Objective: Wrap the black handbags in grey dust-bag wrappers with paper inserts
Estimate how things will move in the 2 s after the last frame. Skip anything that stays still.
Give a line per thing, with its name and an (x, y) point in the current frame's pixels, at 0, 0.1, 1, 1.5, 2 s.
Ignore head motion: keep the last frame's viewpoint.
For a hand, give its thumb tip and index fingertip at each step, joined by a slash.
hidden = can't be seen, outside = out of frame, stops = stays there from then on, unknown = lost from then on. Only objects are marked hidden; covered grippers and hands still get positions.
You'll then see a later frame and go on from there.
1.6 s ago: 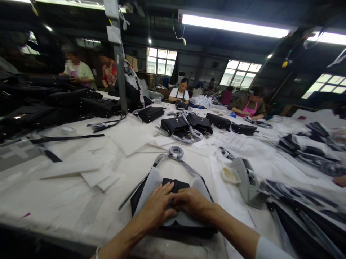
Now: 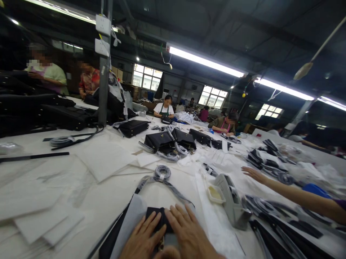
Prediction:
white tissue paper strip: hidden hidden hidden (215, 245) (221, 255)
right hand: (166, 240)/(165, 213) (167, 250)/(160, 230) (216, 199)/(209, 190) (210, 215)/(209, 215) (211, 218)/(210, 222)

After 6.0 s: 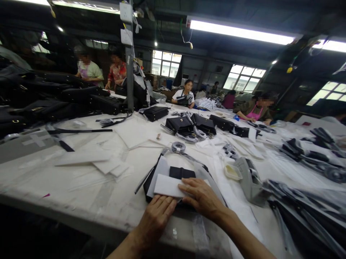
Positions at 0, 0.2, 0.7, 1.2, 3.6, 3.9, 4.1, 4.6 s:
black handbag with grey wrapper: (178, 183) (180, 185) (182, 184) (182, 185) (186, 186) (185, 186) stops
white foam pad: (178, 188) (179, 188) (181, 188) (183, 190) (183, 188) (183, 188) (186, 185) (183, 189)
white foam pad: hidden hidden hidden hidden hidden outside (197, 214) (183, 206)
left hand: (170, 210)/(178, 201) (171, 211)/(178, 202) (182, 202)/(190, 194) (183, 198)/(190, 190) (187, 202)/(197, 193) (187, 202)/(196, 196) (189, 198)/(196, 196) (190, 204)/(200, 194)
right hand: (185, 199)/(179, 187) (183, 201)/(176, 190) (184, 204)/(177, 194) (192, 174)/(192, 175) unknown

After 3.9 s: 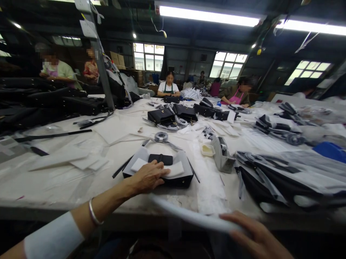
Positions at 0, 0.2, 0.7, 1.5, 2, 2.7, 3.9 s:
white foam pad: (158, 169) (160, 166) (158, 170) (156, 169) (157, 171) (151, 172) (151, 172)
white foam pad: (196, 217) (167, 186) (157, 184) (128, 185) stops
white tissue paper strip: (175, 222) (175, 222) (175, 222) (175, 222) (178, 157) (176, 159) (174, 155)
right hand: (216, 223)/(213, 213) (185, 191)/(183, 186) (185, 181)/(184, 185) (179, 179)/(174, 172) (173, 158)/(172, 161) (167, 158)/(169, 155) (167, 146)/(173, 146)

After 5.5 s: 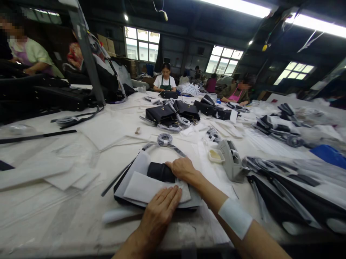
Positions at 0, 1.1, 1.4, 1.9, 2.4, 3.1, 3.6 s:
white tissue paper strip: (182, 181) (189, 248) (192, 253) (186, 256) (184, 217) (185, 190) (186, 188)
left hand: (171, 206)/(182, 192) (175, 208)/(188, 199) (173, 209)/(189, 200) (174, 208)/(188, 201) (178, 214)/(187, 203) (177, 197)/(180, 195) (182, 207)/(186, 201)
right hand: (167, 165)/(173, 168) (192, 189)/(186, 188) outside/(188, 251) outside (195, 214)/(180, 212) (185, 190)/(189, 194) (182, 188)/(186, 186)

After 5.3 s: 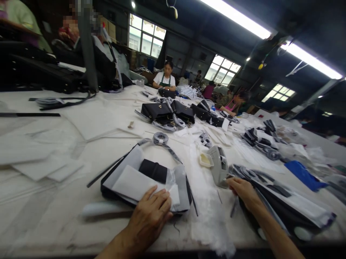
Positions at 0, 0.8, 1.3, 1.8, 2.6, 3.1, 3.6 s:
black handbag with grey wrapper: (148, 182) (145, 183) (148, 183) (143, 182) (160, 184) (163, 185) (163, 185)
white foam pad: (145, 189) (145, 190) (147, 190) (142, 186) (162, 193) (166, 192) (167, 191)
white tissue paper strip: (174, 190) (172, 195) (171, 188) (169, 181) (182, 177) (185, 180) (185, 179)
left hand: (170, 207)/(174, 201) (172, 208)/(173, 199) (172, 209)/(173, 201) (172, 211)/(175, 199) (148, 211)/(154, 193) (146, 207)/(150, 203) (139, 218)/(153, 204)
right hand: (223, 176)/(227, 185) (167, 201)/(168, 184) (171, 176)/(169, 163) (158, 181)/(157, 168) (169, 206)/(163, 180) (157, 209)/(154, 191) (162, 205)/(155, 191)

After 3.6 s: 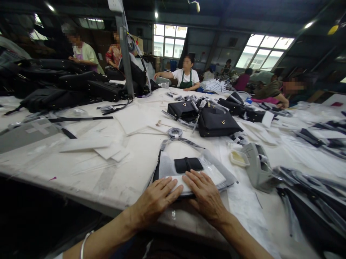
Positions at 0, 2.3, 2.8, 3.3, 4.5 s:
black handbag with grey wrapper: (191, 175) hidden hidden (174, 158) (188, 168)
white foam pad: (195, 181) hidden hidden (172, 151) (191, 174)
white tissue paper strip: (213, 173) hidden hidden (192, 145) hidden
white tissue paper strip: hidden (236, 185) (235, 189) (211, 189) (179, 149)
right hand: (190, 193)/(183, 179) (234, 160)/(234, 153) (232, 160)/(229, 160) (195, 181)/(198, 166) (198, 165)/(195, 164)

